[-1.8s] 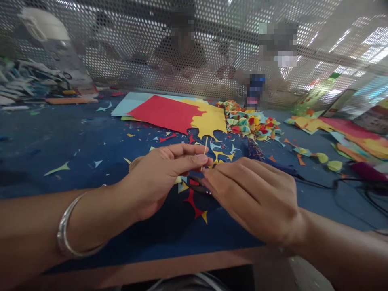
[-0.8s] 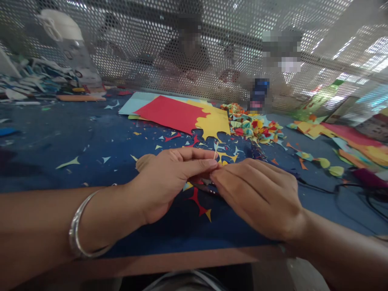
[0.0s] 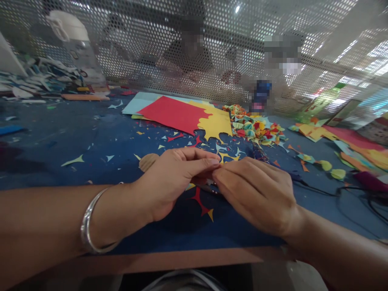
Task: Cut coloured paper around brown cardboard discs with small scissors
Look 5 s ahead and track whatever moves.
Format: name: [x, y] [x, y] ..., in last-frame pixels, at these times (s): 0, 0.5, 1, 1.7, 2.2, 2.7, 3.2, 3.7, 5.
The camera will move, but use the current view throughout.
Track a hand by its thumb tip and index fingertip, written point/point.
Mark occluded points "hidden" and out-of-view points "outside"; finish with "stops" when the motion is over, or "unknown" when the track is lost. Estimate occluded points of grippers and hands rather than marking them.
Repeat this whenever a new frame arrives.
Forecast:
short thin pale yellow strip: [218, 162] [219, 164] [218, 167] [219, 171] [219, 170] [218, 170] [219, 169] [207, 147] [224, 145]
left hand: [225, 161]/[221, 163] [222, 161]/[218, 173] [221, 174]/[217, 182] [230, 186]/[220, 186] [221, 183]/[218, 191] [228, 178]/[214, 167] [225, 180]/[212, 166] [215, 153]/[208, 147] [231, 149]/[226, 148]
right hand: [220, 180]/[215, 178] [227, 165]/[227, 168] [223, 166]/[223, 166] [223, 170]/[226, 167] [223, 168]/[227, 165] [224, 168]/[228, 166] [222, 166]/[226, 165] [246, 139]/[251, 141] [250, 168]/[250, 169]

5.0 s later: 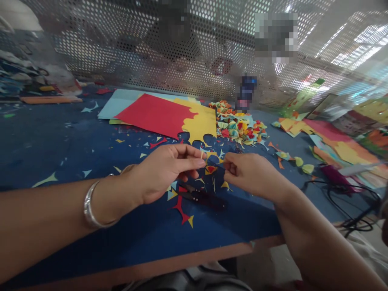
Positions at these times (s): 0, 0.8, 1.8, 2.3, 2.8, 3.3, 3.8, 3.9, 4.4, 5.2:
short thin pale yellow strip: [202, 157] [195, 149] [200, 162] [199, 167] [199, 170] [199, 170] [200, 167] [200, 167] [200, 169] [189, 143]
thin blue ribbon strip: hidden [234, 163] [218, 166] [213, 166] [215, 168] [218, 168] [217, 167] [216, 166] [219, 172] [214, 146]
left hand: [208, 162]/[204, 160] [202, 152]/[197, 152] [206, 167]/[202, 165] [202, 146]/[202, 165] [208, 160]/[200, 172] [208, 164]/[204, 170] [207, 164]/[204, 163] [207, 162]/[205, 163] [208, 165]/[207, 166] [192, 140]/[190, 139]
right hand: [230, 172]/[230, 173] [240, 169]/[235, 169] [232, 170]/[226, 169] [232, 173]/[225, 172] [231, 175]/[224, 173] [229, 172]/[227, 173] [225, 170]/[227, 174] [223, 170]/[224, 174] [215, 181]/[215, 183] [224, 160]/[225, 159]

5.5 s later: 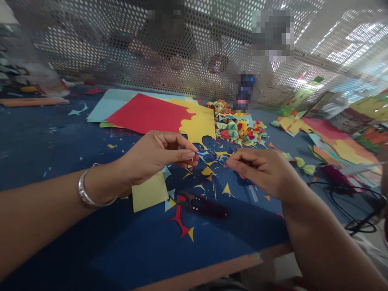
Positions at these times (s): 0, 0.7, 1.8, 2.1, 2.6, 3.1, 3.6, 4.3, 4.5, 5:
short thin pale yellow strip: [193, 158] [194, 161] [191, 149] [193, 152] [184, 136] hidden hidden hidden hidden hidden
thin blue ribbon strip: [218, 157] [218, 164] [219, 146] [220, 146] [208, 126] [216, 155] [211, 163] [212, 161] stops
left hand: [198, 155]/[197, 153] [198, 156]/[197, 160] [195, 145]/[193, 144] [196, 147]/[194, 146] [186, 131]/[185, 132] [196, 155]/[196, 154] [198, 164]/[199, 164] [200, 163]/[198, 153] [198, 163]/[197, 152] [197, 158]/[195, 150]
right hand: [228, 161]/[229, 172] [227, 165]/[231, 175] [231, 149]/[226, 136] [222, 154]/[215, 149] [215, 163]/[206, 165] [231, 161]/[223, 154] [221, 167]/[214, 167] [223, 165]/[219, 166] stops

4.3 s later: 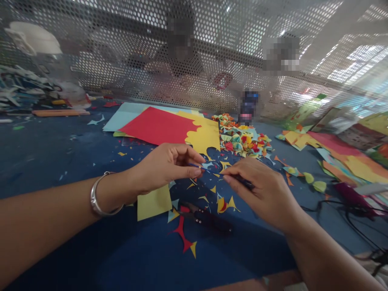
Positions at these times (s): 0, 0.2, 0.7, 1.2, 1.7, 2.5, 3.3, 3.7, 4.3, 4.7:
thin blue ribbon strip: [217, 172] [217, 172] [218, 172] [217, 170] [221, 170] [209, 175] [205, 177] [209, 177] [213, 177] [212, 182]
folded red and yellow paper piece: [222, 205] [222, 205] [222, 205] [222, 205] [222, 205] [222, 205] [222, 205] [222, 205] [221, 202] [205, 190]
left hand: [205, 174]/[204, 164] [203, 173]/[202, 163] [202, 168]/[200, 160] [199, 163]/[197, 158] [193, 152]/[189, 147] [211, 182]/[205, 174] [199, 169]/[200, 161] [193, 162]/[198, 159] [222, 207]/[210, 202] [200, 190]/[197, 193]
right hand: [228, 177]/[224, 177] [228, 176]/[224, 176] [229, 176]/[225, 176] [229, 176]/[224, 177] [232, 175]/[228, 177] [217, 180]/[211, 179] [212, 181]/[210, 185] [218, 180]/[213, 182] [220, 181]/[215, 183] [219, 187]/[213, 187]

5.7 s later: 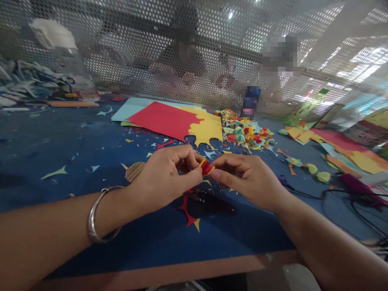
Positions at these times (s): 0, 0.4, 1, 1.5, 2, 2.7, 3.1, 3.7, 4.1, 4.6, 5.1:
thin blue ribbon strip: hidden hidden hidden hidden hidden [211, 157] [211, 158] [209, 159] [206, 165] [205, 167] hidden
folded red and yellow paper piece: [206, 168] [206, 166] [206, 170] [205, 166] [206, 164] [206, 160] [205, 160] [199, 163] [199, 165] [202, 168] [202, 170]
left hand: [202, 171]/[193, 176] [209, 169]/[208, 158] [210, 176]/[209, 165] [207, 168]/[207, 160] [201, 163]/[204, 156] [198, 155]/[207, 153] [200, 164]/[207, 153] [197, 159]/[198, 159] [200, 159]/[198, 161] [197, 165]/[200, 163] [198, 166]/[201, 163]
right hand: [208, 175]/[207, 177] [211, 171]/[208, 177] [210, 172]/[210, 178] [214, 168]/[212, 175] [215, 166]/[217, 161] [217, 165]/[212, 161] [219, 164]/[214, 161] [218, 166]/[211, 162] [215, 171]/[208, 170] [214, 174]/[209, 176] [212, 176]/[211, 179]

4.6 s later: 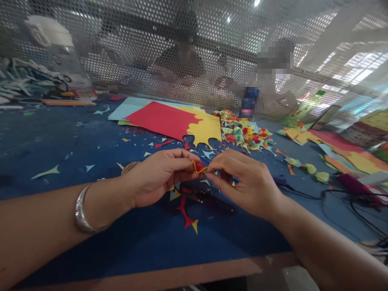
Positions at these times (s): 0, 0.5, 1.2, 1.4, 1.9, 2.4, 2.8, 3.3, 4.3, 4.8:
left hand: [196, 165]/[199, 162] [196, 166]/[199, 163] [200, 170]/[201, 165] [199, 166]/[199, 164] [196, 162]/[200, 157] [199, 164]/[200, 159] [207, 166]/[191, 156] [206, 163]/[190, 152] [210, 172]/[197, 156] [207, 173]/[200, 151]
right hand: [212, 174]/[208, 176] [211, 175]/[209, 179] [210, 175]/[210, 178] [211, 175]/[209, 179] [214, 169]/[210, 172] [213, 170]/[207, 169] [214, 169]/[207, 169] [218, 165]/[210, 166] [215, 167]/[209, 169] [207, 173]/[208, 168]

